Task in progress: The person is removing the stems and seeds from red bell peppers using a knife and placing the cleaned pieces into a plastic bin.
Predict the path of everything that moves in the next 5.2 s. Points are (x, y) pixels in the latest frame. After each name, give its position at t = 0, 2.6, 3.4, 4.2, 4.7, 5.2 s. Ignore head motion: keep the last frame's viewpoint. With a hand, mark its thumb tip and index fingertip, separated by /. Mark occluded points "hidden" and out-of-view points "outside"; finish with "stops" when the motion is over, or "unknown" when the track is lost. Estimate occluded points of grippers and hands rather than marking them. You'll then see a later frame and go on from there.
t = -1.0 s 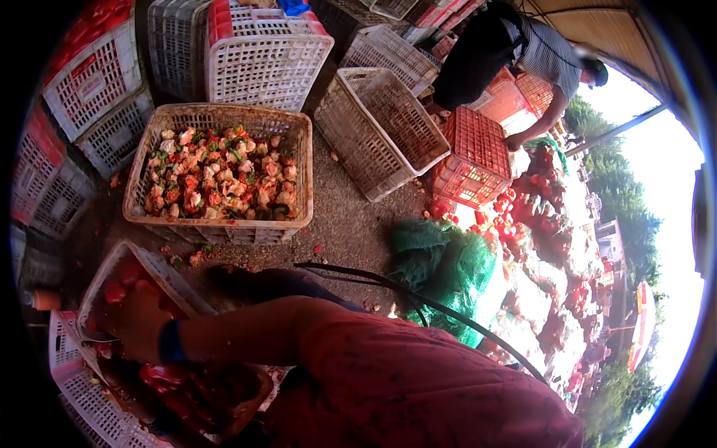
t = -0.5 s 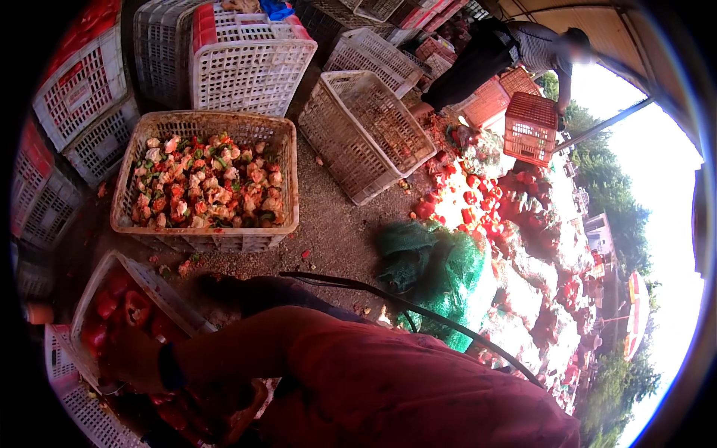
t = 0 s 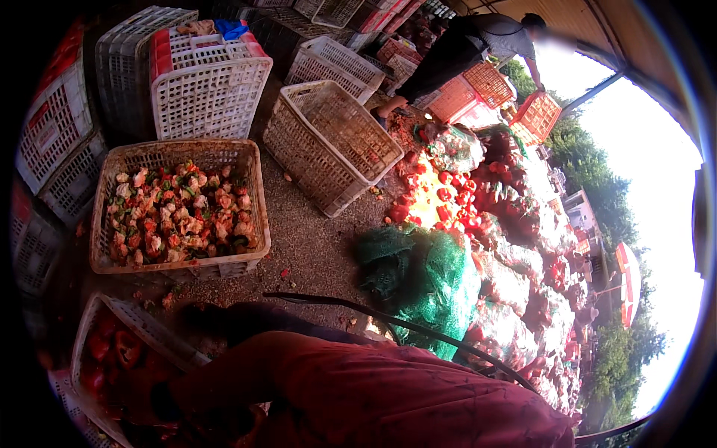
curved knife with wooden handle: hidden (170, 354) outside (173, 442) (135, 438) (136, 417)
red bell pepper: hidden hidden hidden outside outside (142, 440)
left hand: (107, 392)/(105, 383) outside unknown
right hand: (130, 411)/(124, 406) (129, 356)/(136, 346) outside (172, 446)/(155, 436) outside/(124, 442) (130, 437)/(130, 422)

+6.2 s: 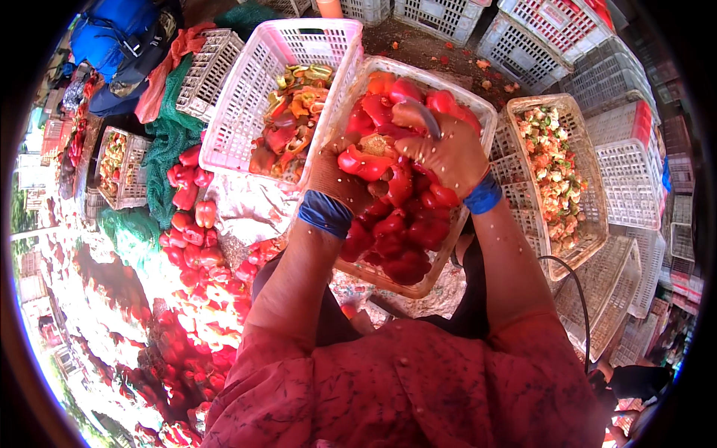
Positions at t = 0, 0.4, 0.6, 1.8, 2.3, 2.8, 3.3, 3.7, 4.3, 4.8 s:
curved knife with wooden handle: (431, 128) (404, 155) (418, 154) (440, 189) (434, 164) (423, 165) (426, 163) (424, 162) (422, 160) (566, 203)
red bell pepper: (370, 160) (387, 156) (396, 145) (408, 163) (408, 159) (392, 170) (391, 171) (401, 180) hidden hidden
left hand: (352, 137)/(378, 139) (368, 126)/(381, 127) (402, 139)/(400, 135) (407, 155)/(405, 136) (408, 154)/(406, 143) (389, 162)/(383, 149) (381, 183)/(367, 165) (419, 184)/(414, 178) (396, 171)/(394, 170) (260, 204)/(263, 190)
right hand: (400, 143)/(401, 116) (378, 176)/(384, 146) (393, 169)/(396, 150) (412, 164)/(407, 176) (403, 181)/(413, 175) (400, 188)/(412, 172) (396, 192)/(414, 178) (398, 196)/(411, 184) (406, 189)/(413, 170) (567, 153)/(562, 150)

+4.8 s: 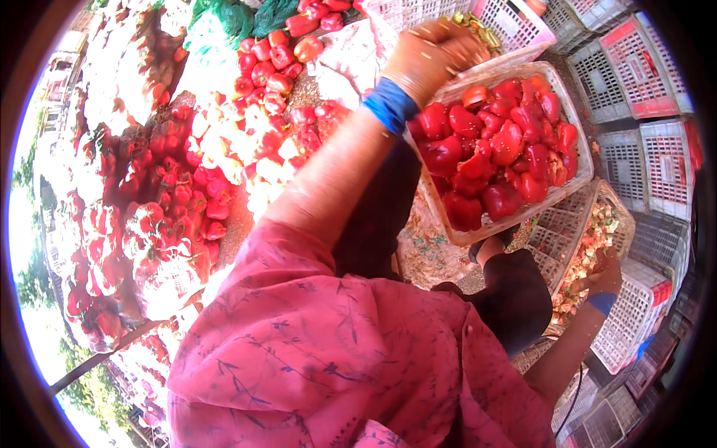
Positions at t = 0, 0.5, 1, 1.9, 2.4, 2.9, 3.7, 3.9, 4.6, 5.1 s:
curved knife with wooden handle: (585, 281) (533, 222) (511, 193) (504, 165) (585, 165) (569, 153) (519, 145) (568, 150) (564, 167) (544, 182)
large red bell pepper: hidden hidden hidden (344, 57) (565, 133) (550, 101) (541, 83) (556, 111) (557, 124) (550, 144)
left hand: (466, 52)/(466, 50) (261, 207)/(263, 214) (296, 188)/(299, 196) (317, 60)/(347, 49) (560, 153)/(561, 113) (559, 134)/(553, 85) (549, 86)/(533, 55) (562, 109)/(554, 82) (558, 132)/(557, 128) (543, 160)/(557, 136)
right hand: (613, 248)/(609, 244) (549, 190)/(538, 187) (519, 152)/(509, 153) (509, 132)/(494, 130) (568, 145)/(577, 127) (561, 141)/(581, 126) (513, 147)/(511, 134) (554, 133)/(562, 120) (565, 142)/(557, 133) (565, 143)/(552, 141)

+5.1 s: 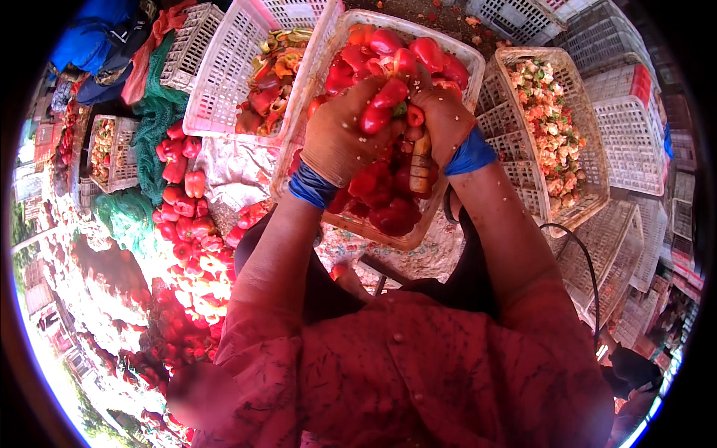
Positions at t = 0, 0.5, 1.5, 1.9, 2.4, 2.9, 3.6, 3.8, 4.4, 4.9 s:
curved knife with wooden handle: (421, 140) (401, 105) (400, 113) (412, 121) (378, 118) (434, 99) (455, 104) (434, 111) (382, 166) (394, 143)
large red bell pepper: (390, 103) (259, 92) (354, 107) (359, 121) (351, 152) hidden hidden hidden hidden hidden
left hand: (395, 127)/(387, 90) (241, 71)/(270, 69) (380, 115)/(371, 95) (363, 114)/(371, 107) (354, 117)/(373, 121) (325, 122)/(293, 120) (317, 138)/(302, 135) (330, 165)/(324, 166) (336, 147)/(330, 144) (347, 153)/(342, 151)
right hand: (404, 84)/(394, 93) (378, 108)/(392, 111) (367, 96)/(370, 99) (382, 102)/(376, 114) (372, 129)/(362, 86) (400, 69)/(400, 80) (431, 61)/(425, 62) (407, 70)/(403, 77) (354, 151)/(373, 147) (369, 110)/(375, 124)

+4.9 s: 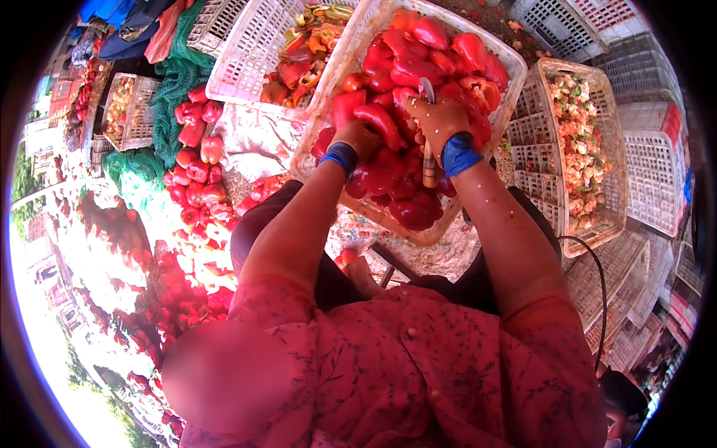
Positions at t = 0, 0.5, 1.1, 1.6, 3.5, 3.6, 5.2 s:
curved knife with wooden handle: (429, 134) (544, 126) (570, 125) (516, 127) (384, 124) (388, 120) (445, 123)
left hand: (375, 137)/(370, 134) (373, 128)/(376, 121) (457, 102)/(454, 103) (361, 130)/(359, 126) (278, 310)/(280, 314) (288, 302)/(290, 307) (209, 159)/(216, 135)
right hand: (408, 97)/(411, 112) (577, 108)/(560, 109) (585, 115)/(586, 112) (543, 85)/(530, 85) (376, 143)/(384, 131) (381, 140)/(389, 127) (458, 69)/(433, 83)

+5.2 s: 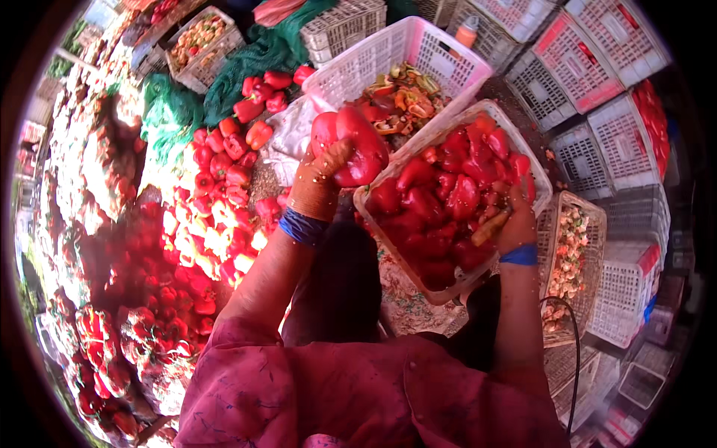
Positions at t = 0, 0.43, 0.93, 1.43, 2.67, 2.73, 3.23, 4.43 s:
curved knife with wooden handle: (499, 220) (522, 197) (481, 202) (513, 192) (491, 221) (490, 224) (511, 223) (487, 216)
red bell pepper with green stem: (350, 147) (508, 178) (484, 154) (494, 168) (480, 193) (475, 194) (484, 202) (420, 167)
left hand: (344, 149)/(348, 132) (518, 201)/(506, 170) (487, 145)/(475, 133) (491, 154)/(488, 156) (484, 190)/(487, 169) (483, 184)/(479, 166) (490, 213)/(489, 176) (432, 185)/(422, 161)
right hand: (525, 187)/(505, 189) (519, 199)/(508, 211) (477, 204)/(477, 215) (502, 189)/(512, 177) (487, 226)/(502, 187) (485, 227)/(500, 188) (518, 197)/(507, 198) (486, 192)/(481, 186)

